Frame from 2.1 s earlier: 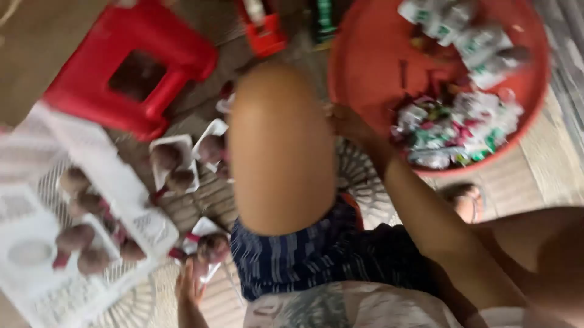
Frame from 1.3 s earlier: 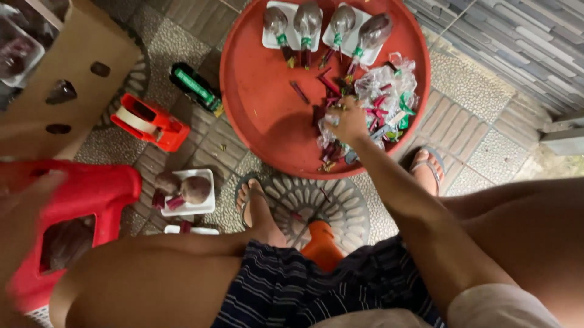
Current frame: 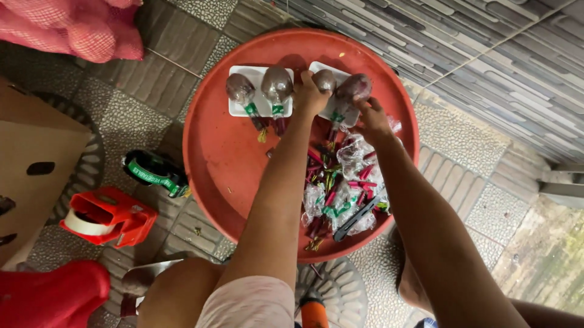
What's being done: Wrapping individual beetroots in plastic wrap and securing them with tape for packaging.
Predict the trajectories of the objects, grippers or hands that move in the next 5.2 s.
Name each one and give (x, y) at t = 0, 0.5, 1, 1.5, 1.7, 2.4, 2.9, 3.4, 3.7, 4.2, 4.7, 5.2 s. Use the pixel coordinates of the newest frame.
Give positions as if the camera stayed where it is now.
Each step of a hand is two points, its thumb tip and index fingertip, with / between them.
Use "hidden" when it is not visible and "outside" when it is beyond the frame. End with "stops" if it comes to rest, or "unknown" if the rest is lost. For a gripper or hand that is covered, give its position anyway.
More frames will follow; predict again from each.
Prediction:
large beetroot with red stalks: (354, 89) (380, 70) (293, 161) (286, 182) (287, 182) (286, 184) (280, 180) (354, 218) (362, 250) (352, 239) (371, 238) (356, 251)
small wrapped beetroot: (324, 81) (337, 65) (267, 156) (265, 181) (265, 195) (262, 264) stops
white foam tray: (334, 94) (362, 70) (265, 171) (265, 194) (264, 200) stops
black utility knife: (357, 218) (357, 218) (357, 218) (357, 218) (357, 218) (359, 226) (394, 221) outside hidden hidden hidden hidden
clear plastic wrap: (352, 91) (377, 72) (290, 162) (283, 183) (285, 182) (283, 179) (281, 175) (356, 211) (366, 243) (353, 229) (366, 227) (359, 244)
green printed tape strip: (338, 117) (347, 97) (260, 169) (258, 192) (257, 194) (253, 202) (290, 164) (363, 199) (394, 247) (360, 218) (339, 217) (363, 246)
left hand: (330, 90)/(311, 75) (340, 76)/(325, 43) (278, 128)/(274, 115) (273, 162)/(276, 142) (287, 163)/(280, 145) (294, 198)/(286, 169) (268, 236)/(264, 178) (332, 270)/(332, 203) (371, 323)/(347, 237) (319, 289)/(345, 220) (343, 295)/(342, 220) outside/(344, 242)
right hand: (355, 95)/(363, 96) (370, 96)/(390, 75) (288, 174)/(285, 160) (285, 201)/(291, 199) (313, 181)/(317, 186) (354, 189)/(378, 187) (392, 159)/(398, 141) (519, 297)/(488, 216) (427, 316)/(421, 278) (468, 313)/(455, 252) (446, 327)/(418, 274) (424, 319)/(405, 273)

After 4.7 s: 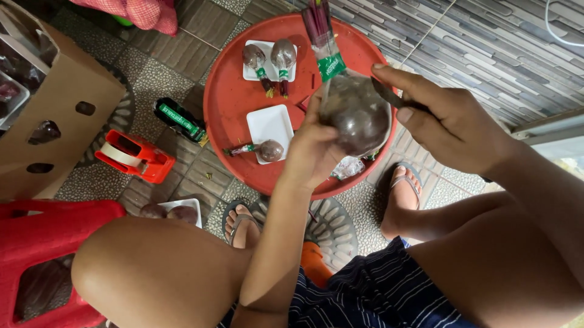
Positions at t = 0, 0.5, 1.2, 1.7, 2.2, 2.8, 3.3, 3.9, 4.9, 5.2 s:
large beetroot with red stalks: (356, 113) (344, 114) (348, 117) (350, 115) (352, 117) (350, 120) (343, 115) (360, 119) (359, 122) (362, 130)
black utility knife: (406, 104) (405, 115) (398, 125) (451, 192) (439, 206) (421, 195) (412, 143) (401, 86) (394, 86) (428, 115)
clear plastic wrap: (352, 103) (346, 107) (349, 107) (348, 106) (352, 110) (348, 112) (342, 106) (358, 111) (358, 113) (362, 116)
green printed tape strip: (331, 67) (347, 75) (348, 73) (343, 75) (350, 84) (345, 85) (337, 76) (355, 80) (358, 78) (367, 72)
left hand: (334, 132)/(333, 86) (365, 140)/(334, 89) (369, 138)/(326, 76) (378, 139)/(334, 88) (380, 125)/(330, 81) (378, 121)/(327, 88) (371, 123)/(322, 89) (387, 132)/(338, 87) (388, 134)/(342, 93) (375, 150)/(349, 95)
right hand: (401, 112)/(380, 68) (389, 121)/(372, 68) (384, 128)/(370, 72) (394, 120)/(374, 71) (381, 121)/(368, 73) (363, 111)/(361, 72) (362, 86)/(348, 71) (368, 94)/(375, 88) (386, 82)/(388, 81) (405, 65)/(400, 68)

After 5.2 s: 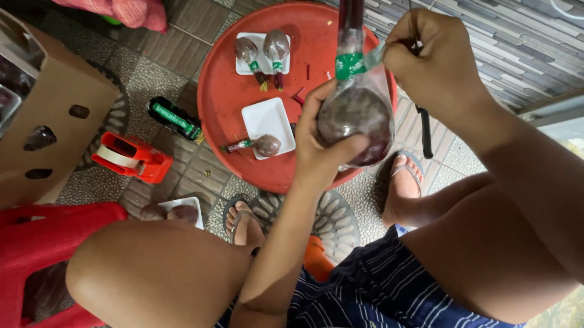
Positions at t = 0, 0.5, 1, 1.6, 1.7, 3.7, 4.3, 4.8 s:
large beetroot with red stalks: (355, 124) (349, 137) (351, 117) (349, 145) (348, 147) (322, 114) (347, 137) (357, 138)
black utility knife: (422, 105) (425, 112) (419, 105) (448, 55) (478, 52) (533, 54) (415, 91) (468, 52)
clear plastic wrap: (354, 109) (350, 124) (353, 111) (354, 138) (352, 141) (323, 99) (349, 123) (374, 122)
green printed tape strip: (356, 64) (358, 84) (358, 89) (378, 111) (382, 115) (350, 49) (377, 83) (388, 60)
left hand: (366, 145)/(338, 89) (348, 162)/(334, 90) (389, 132)/(336, 82) (351, 162)/(359, 116) (335, 156)/(361, 118) (294, 96)/(324, 87) (314, 109)/(352, 106) (363, 129)/(352, 108)
right hand: (397, 54)/(391, 57) (380, 97)/(372, 75) (384, 60)/(387, 77) (400, 85)/(396, 85) (417, 81)/(409, 81) (502, 21)/outside (371, 58)/(371, 51) (412, 83)/(406, 73)

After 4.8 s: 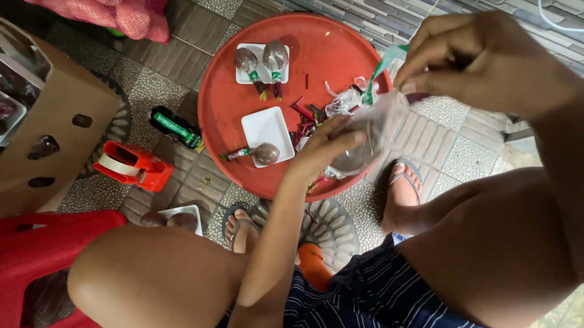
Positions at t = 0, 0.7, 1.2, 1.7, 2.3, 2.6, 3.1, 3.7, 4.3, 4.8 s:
large beetroot with red stalks: (354, 146) (333, 114) (315, 109) (301, 104) (326, 113) (321, 110) (298, 100) (298, 103) (321, 106) (305, 104)
black utility knife: (459, 64) (370, 90) (419, 127) (404, 122) (392, 113) (396, 103) (379, 129) (459, 119) (385, 128) (371, 151)
clear plastic wrap: (370, 130) (340, 103) (331, 104) (312, 97) (337, 105) (342, 103) (320, 97) (311, 94) (333, 111) (325, 99)
green printed tape strip: (381, 71) (332, 85) (308, 91) (325, 168) (338, 166) (329, 177) hidden hidden hidden hidden
left hand: (359, 137)/(349, 115) (355, 126)/(324, 94) (333, 127)/(303, 95) (316, 124)/(282, 89) (335, 126)/(312, 93) (330, 121)/(304, 91) (319, 111)/(280, 83) (306, 111)/(281, 86) (329, 117)/(302, 90) (324, 111)/(282, 87)
right hand: (405, 93)/(399, 84) (356, 100)/(347, 71) (356, 105)/(357, 108) (352, 86)/(349, 85) (369, 73)/(369, 82) (378, 63)/(395, 64) (367, 100)/(382, 102) (408, 37)/(424, 11) (340, 90)/(346, 86) (343, 82)/(346, 71)

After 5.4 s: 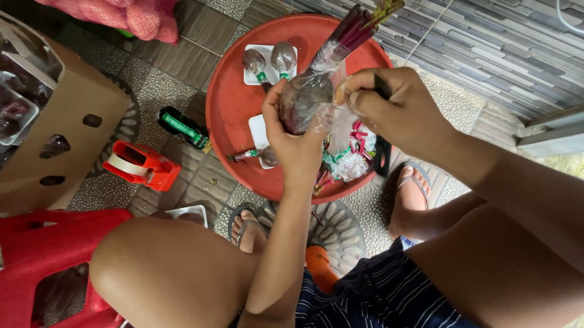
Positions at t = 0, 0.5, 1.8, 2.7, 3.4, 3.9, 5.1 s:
large beetroot with red stalks: (306, 103) (301, 96) (324, 105) (288, 111) (321, 116) (343, 110) (405, 77)
black utility knife: (382, 141) (374, 145) (412, 135) (544, 102) (388, 98) (414, 132) (440, 104)
clear plastic wrap: (327, 100) (322, 101) (345, 106) (321, 90) (321, 126) (339, 126) (361, 137)
green printed tape strip: hidden hidden (323, 174) (315, 181) (313, 179) hidden (363, 159)
left hand: (329, 107)/(286, 84) (318, 99)/(282, 81) (338, 116)/(311, 80) (269, 104)/(301, 96) (287, 101)/(321, 84) (310, 118)/(322, 91) (350, 118)/(323, 100)
right hand: (355, 95)/(338, 106) (349, 142)/(338, 154) (385, 73)/(392, 83) (470, 46)/(467, 56) (363, 107)/(357, 106) (354, 82)/(364, 25) (414, 26)/(453, 12)

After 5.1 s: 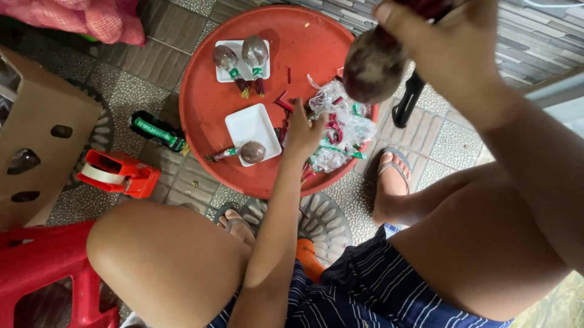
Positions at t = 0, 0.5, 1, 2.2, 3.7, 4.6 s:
large beetroot with red stalks: (374, 66) (343, 104) (328, 107) (310, 129) (306, 110) (320, 115)
black utility knife: (411, 91) (437, 117) (443, 42) (354, 95) (360, 80) (384, 106)
clear plastic wrap: (339, 129) (334, 146) stops
left hand: (328, 110)/(301, 94) (342, 106)/(327, 78) (314, 100)/(312, 80) (300, 117)/(308, 97) (308, 100)/(293, 85) (288, 94)/(319, 89)
right hand: (378, 13)/outside (372, 52)/(364, 24) outside/(405, 32) (349, 113)/(315, 73) (324, 82)/(333, 80) (329, 84)/(332, 85)

